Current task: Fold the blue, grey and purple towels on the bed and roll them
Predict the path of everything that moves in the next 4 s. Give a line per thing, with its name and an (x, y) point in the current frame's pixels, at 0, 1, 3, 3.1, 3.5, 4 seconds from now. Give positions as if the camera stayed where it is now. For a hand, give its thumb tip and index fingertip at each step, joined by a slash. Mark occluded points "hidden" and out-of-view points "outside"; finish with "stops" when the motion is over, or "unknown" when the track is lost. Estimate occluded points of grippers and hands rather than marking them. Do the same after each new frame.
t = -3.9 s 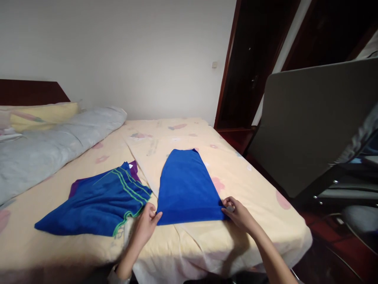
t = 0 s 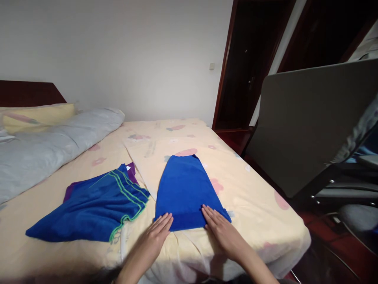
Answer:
plain blue towel: (188, 195) (186, 187) (187, 185) (187, 186) (188, 195) (189, 197)
left hand: (166, 233)/(177, 219) (156, 207)/(155, 213) unknown
right hand: (208, 227)/(199, 210) (221, 195)/(218, 195) (220, 191)/(220, 190) (221, 192)/(221, 190) (224, 204)/(226, 204) (229, 222)/(222, 209)

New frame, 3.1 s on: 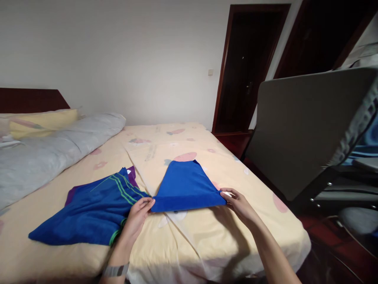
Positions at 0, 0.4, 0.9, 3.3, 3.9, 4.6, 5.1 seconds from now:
plain blue towel: (187, 189) (188, 197) (188, 199) (193, 204) stops
right hand: (220, 193)/(220, 192) (223, 206)/(225, 206) (228, 224)/(221, 211) (223, 211)/(221, 204) (223, 213)/(220, 204) (221, 205)/(219, 200) (204, 174)/(200, 172)

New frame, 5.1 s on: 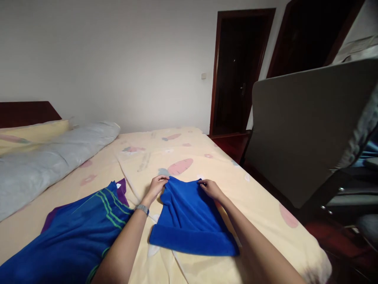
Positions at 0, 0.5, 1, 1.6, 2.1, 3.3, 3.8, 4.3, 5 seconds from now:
plain blue towel: (190, 219) (192, 216) (192, 216) (191, 213) (186, 216) (188, 218) (187, 215) (186, 228) (187, 224)
left hand: (169, 181)/(168, 179) (183, 182)/(184, 178) (178, 177)/(180, 178) (158, 218)/(154, 229) (152, 224)/(147, 225) (152, 239)/(154, 239) (156, 229)/(151, 236) (151, 246)/(146, 241) (146, 248)/(151, 238)
right hand: (201, 184)/(197, 182) (211, 180)/(206, 176) (212, 180)/(207, 177) (220, 192)/(221, 194) (219, 222)/(223, 217) (232, 233)/(234, 240) (224, 220)/(225, 223) (227, 234)/(224, 227) (231, 241)/(221, 226)

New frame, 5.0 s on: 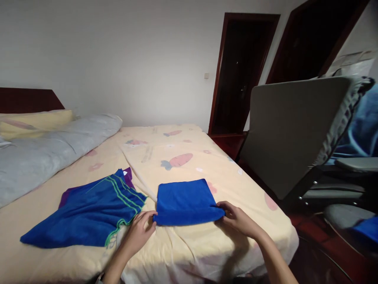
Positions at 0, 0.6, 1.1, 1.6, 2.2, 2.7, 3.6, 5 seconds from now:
plain blue towel: (187, 204) (185, 196) (184, 198) (187, 208) (187, 206) (185, 207) (184, 196) (259, 188)
left hand: (153, 221)/(157, 214) (159, 201)/(155, 211) unknown
right hand: (223, 217)/(216, 206) (212, 196)/(214, 197) (215, 196)/(216, 196) (219, 207)/(219, 205) (194, 224)/(188, 206) (215, 222)/(205, 205) (208, 201)/(200, 189) (293, 182)/(285, 175)

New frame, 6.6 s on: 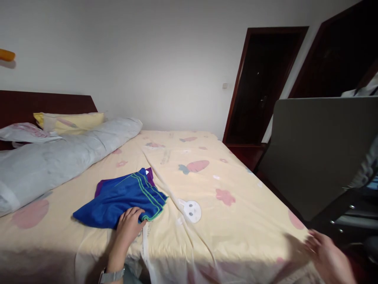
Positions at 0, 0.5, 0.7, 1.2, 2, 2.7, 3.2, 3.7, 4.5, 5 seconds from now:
blue towel with green trim: (121, 201) (121, 201) (122, 201) (134, 169) (242, 213) (275, 208) (229, 128) (207, 88) (203, 191) (200, 188)
left hand: (144, 218)/(145, 213) (148, 214)/(148, 216) (148, 215)/(148, 216) (162, 215)/(164, 218) (256, 237)/(252, 203) (173, 180)/(178, 177) unknown
right hand: (296, 215)/(292, 226) (171, 206)/(170, 211) (154, 209)/(159, 210) (166, 133)/(170, 136) (263, 180)/(249, 178) outside unknown

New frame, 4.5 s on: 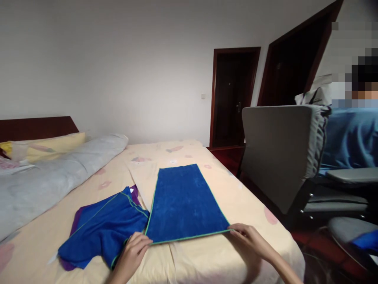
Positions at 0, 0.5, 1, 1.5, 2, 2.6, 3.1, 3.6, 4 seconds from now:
left hand: (147, 242)/(155, 242) (155, 220)/(154, 223) unknown
right hand: (231, 229)/(225, 231) (222, 212)/(227, 220) (225, 213)/(228, 219) (229, 220)/(232, 225) (229, 223)/(232, 226) (213, 231)/(209, 226) (189, 252)/(183, 233) (215, 239)/(211, 222) (228, 242)/(217, 221)

